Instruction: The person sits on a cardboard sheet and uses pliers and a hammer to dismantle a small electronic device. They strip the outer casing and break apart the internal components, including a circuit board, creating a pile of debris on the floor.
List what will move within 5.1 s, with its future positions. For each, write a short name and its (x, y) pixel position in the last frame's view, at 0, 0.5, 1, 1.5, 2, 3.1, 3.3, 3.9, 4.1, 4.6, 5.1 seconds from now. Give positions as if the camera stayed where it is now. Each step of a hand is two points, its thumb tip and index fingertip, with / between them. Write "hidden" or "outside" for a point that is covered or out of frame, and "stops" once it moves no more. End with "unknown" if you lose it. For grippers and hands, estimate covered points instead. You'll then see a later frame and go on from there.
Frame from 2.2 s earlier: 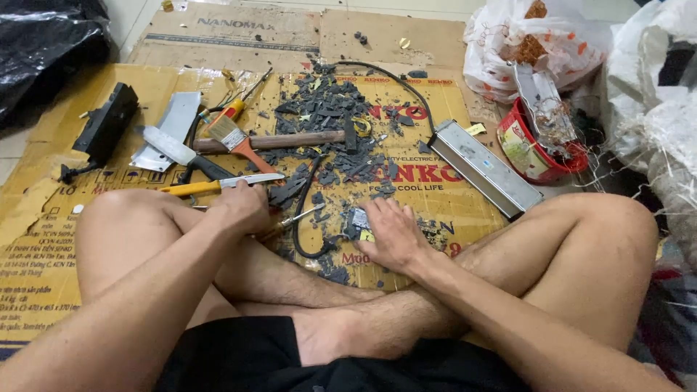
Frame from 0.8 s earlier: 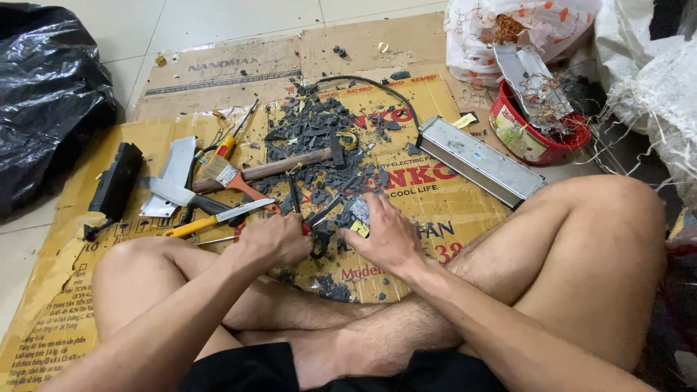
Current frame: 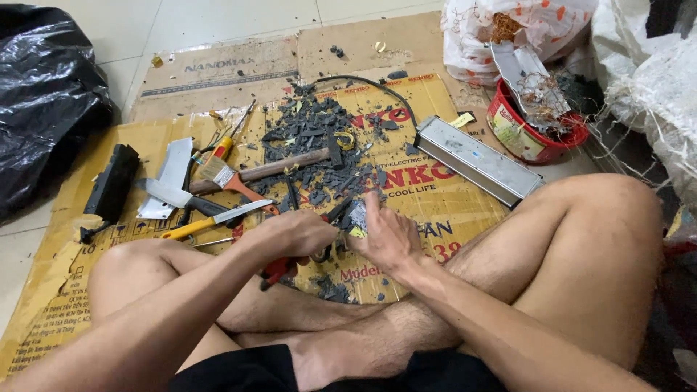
red and black handled pliers: (310, 240) (334, 249) (327, 219) (331, 252) (326, 257) (339, 264) (340, 262) (301, 220) stops
circuit board with silver block and black cord: (359, 221) (374, 204) (365, 212) (362, 214) (354, 219) (372, 234) stops
small dark electronic component: hidden hidden hidden hidden hidden (358, 203) (361, 205) (343, 249) (342, 254) (342, 253) (343, 246)
left hand: (321, 241)/(314, 257) (350, 234)/(356, 240) (331, 229)/(322, 242) (349, 242)/(348, 251) (349, 228)/(349, 235) (357, 257)/(356, 264) (352, 261)/(353, 265) (318, 242)/(321, 233) (334, 269)/(341, 256) (333, 253)/(341, 255) (328, 251)/(334, 253)
right hand: (341, 234)/(368, 200) (366, 217)/(387, 192) (353, 219)/(379, 190) (358, 224)/(373, 190) (368, 227)/(363, 202) (360, 203)/(360, 206) (362, 207)/(362, 211) (346, 243)/(347, 257) (345, 245)/(346, 262) (342, 245)/(344, 263) (344, 245)/(347, 238)

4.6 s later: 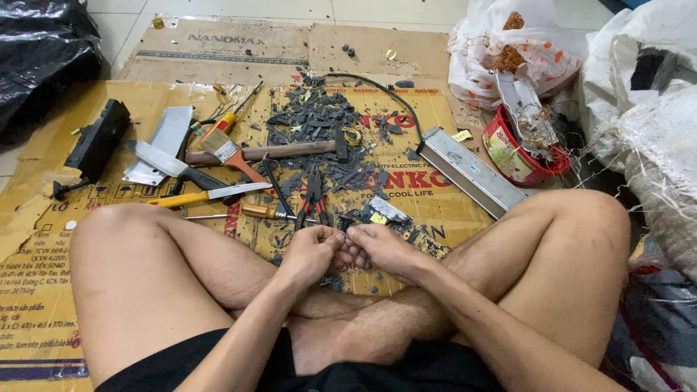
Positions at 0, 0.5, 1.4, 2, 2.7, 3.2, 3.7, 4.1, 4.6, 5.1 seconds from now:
circuit board with silver block and black cord: (390, 216) (390, 216) (390, 216) (383, 215) (372, 227) stops
amber-handled screwdriver: (276, 215) (276, 215) (276, 215) (276, 215) (276, 215) (274, 206) (273, 197) (358, 234) (370, 230) hidden
left hand: (338, 236)/(343, 240) (334, 233)/(337, 237) (338, 239)/(341, 246) (335, 247)/(326, 239) (304, 234)/(306, 224) (282, 206)/(275, 197) (266, 208)/(252, 209) (352, 245)/(353, 240) (363, 248)/(365, 246) (369, 246)/(378, 245)
right hand: (346, 230)/(345, 248) (348, 230)/(350, 225) (545, 127)/(537, 128) (372, 221)/(384, 199) (367, 225)/(363, 217) (367, 222)/(364, 217) (363, 229)/(379, 213) (363, 230)/(379, 215) stops

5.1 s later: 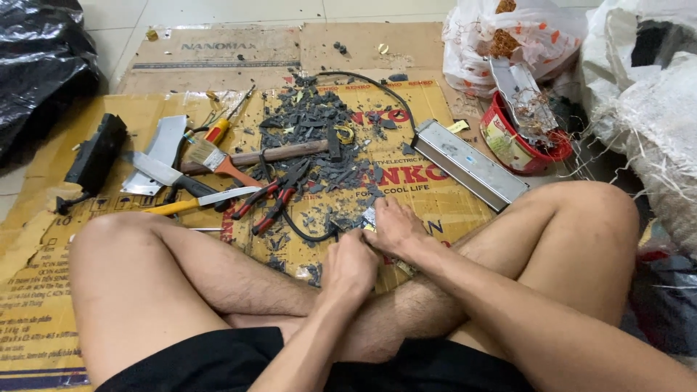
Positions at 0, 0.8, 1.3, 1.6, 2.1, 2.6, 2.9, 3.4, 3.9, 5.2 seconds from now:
circuit board with silver block and black cord: (370, 221) (372, 218) (376, 220) (371, 220) (355, 226) stops
left hand: (365, 244)/(376, 243) (373, 228)/(367, 234) (369, 234)/(368, 238) (348, 223)/(352, 219) (325, 236)/(335, 245) (338, 247)/(346, 243) (358, 237)/(351, 240) (341, 235)/(349, 247) (351, 230)/(349, 234) (339, 242)/(343, 246)
right hand: (364, 234)/(380, 213) (382, 228)/(384, 215) (382, 226)/(384, 214) (377, 237)/(388, 219) (369, 229)/(366, 219) (369, 230)/(365, 215) (371, 225)/(364, 216) (371, 227)/(364, 219) (371, 223)/(364, 217) (369, 229)/(366, 219)

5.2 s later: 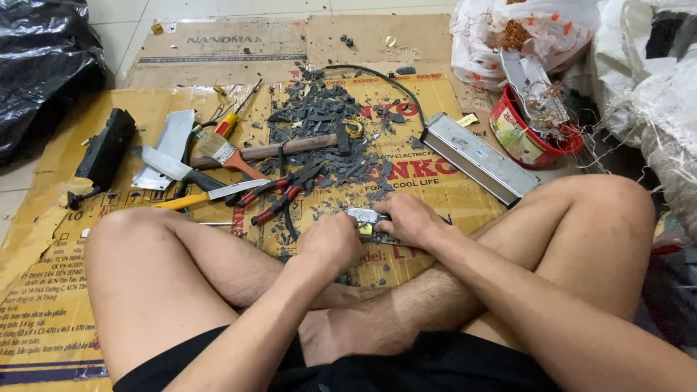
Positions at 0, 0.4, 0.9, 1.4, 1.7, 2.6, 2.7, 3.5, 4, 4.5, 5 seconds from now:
circuit board with silver block and black cord: (369, 222) (369, 221) (368, 223) (370, 220) (368, 225) (371, 219) (372, 216) (369, 211) (373, 202) stops
amber-handled screwdriver: hidden hidden hidden hidden hidden (342, 243) (344, 240) (357, 225) (364, 218) (369, 219) hidden
left hand: (351, 238)/(354, 242) (347, 234)/(352, 241) (348, 240)/(352, 240) (354, 231)/(353, 237) (339, 227)/(339, 230) (341, 251)/(345, 238) (341, 248)/(344, 236) (354, 225)/(363, 230) (363, 225)/(369, 217) (364, 215)/(367, 212) (361, 221)/(363, 217)
right hand: (380, 225)/(376, 215) (363, 233)/(371, 213) (366, 236)/(374, 218) (368, 233)/(379, 221) (367, 244)/(378, 223) (399, 232)/(398, 226) (396, 235)/(399, 225) (377, 229)/(377, 199) (383, 221)/(384, 195) (386, 218)/(386, 191) (384, 225)/(387, 194)

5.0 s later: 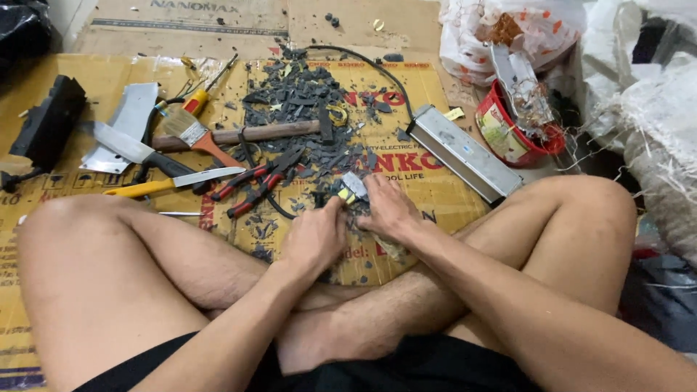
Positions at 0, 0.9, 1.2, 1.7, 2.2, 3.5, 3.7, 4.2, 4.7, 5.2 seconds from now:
circuit board with silver block and black cord: (353, 192) (357, 204) (355, 199) (356, 197) (358, 198) (354, 209) (355, 209) (353, 208) (353, 207) (350, 211)
amber-handled screwdriver: hidden hidden hidden (351, 219) hidden (326, 227) (326, 227) (331, 229) (324, 229) (336, 241)
left hand: (341, 216)/(343, 211) (345, 219)/(351, 244) (356, 221)/(352, 250) (346, 211)/(348, 234) (352, 208)/(334, 232) (332, 234)/(314, 243) (327, 234)/(321, 238) (325, 224)/(334, 240) (320, 233)/(324, 242) (344, 250)/(336, 250)
right hand: (363, 219)/(367, 188) (369, 226)/(364, 192) (367, 224)/(365, 192) (368, 219)/(367, 189) (369, 221)/(370, 191) (348, 223)/(368, 208) (345, 223)/(369, 206) (356, 231)/(367, 206) (362, 218)/(366, 200) (356, 226)/(340, 194)

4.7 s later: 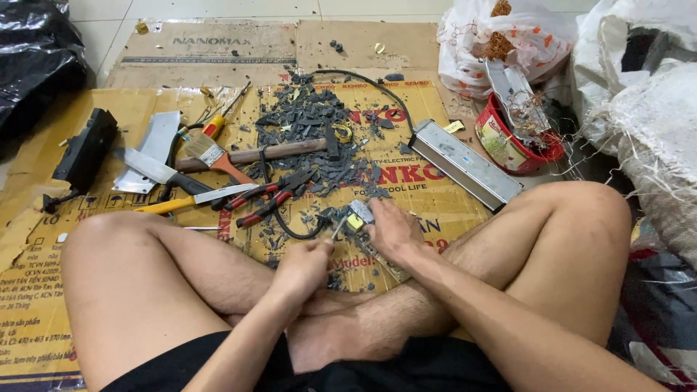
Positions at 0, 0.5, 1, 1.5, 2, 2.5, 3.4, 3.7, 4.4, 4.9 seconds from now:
amber-handled screwdriver: (331, 238) (342, 250) (341, 241) hidden hidden hidden (337, 239) hidden hidden hidden
left hand: (327, 242)/(332, 251) (350, 258)/(343, 258) (340, 252)/(338, 251) (351, 248)/(349, 246) (328, 242)/(334, 237) (344, 244)/(342, 252) (335, 246)/(341, 240) (354, 237)/(347, 243) (330, 248)/(337, 240) (348, 236)/(336, 245)
right hand: (368, 228)/(372, 210) (362, 235)/(346, 204) (358, 237)/(346, 213) (356, 237)/(345, 210) (352, 238)/(346, 208) (354, 235)/(347, 212) (350, 238)/(348, 208) stops

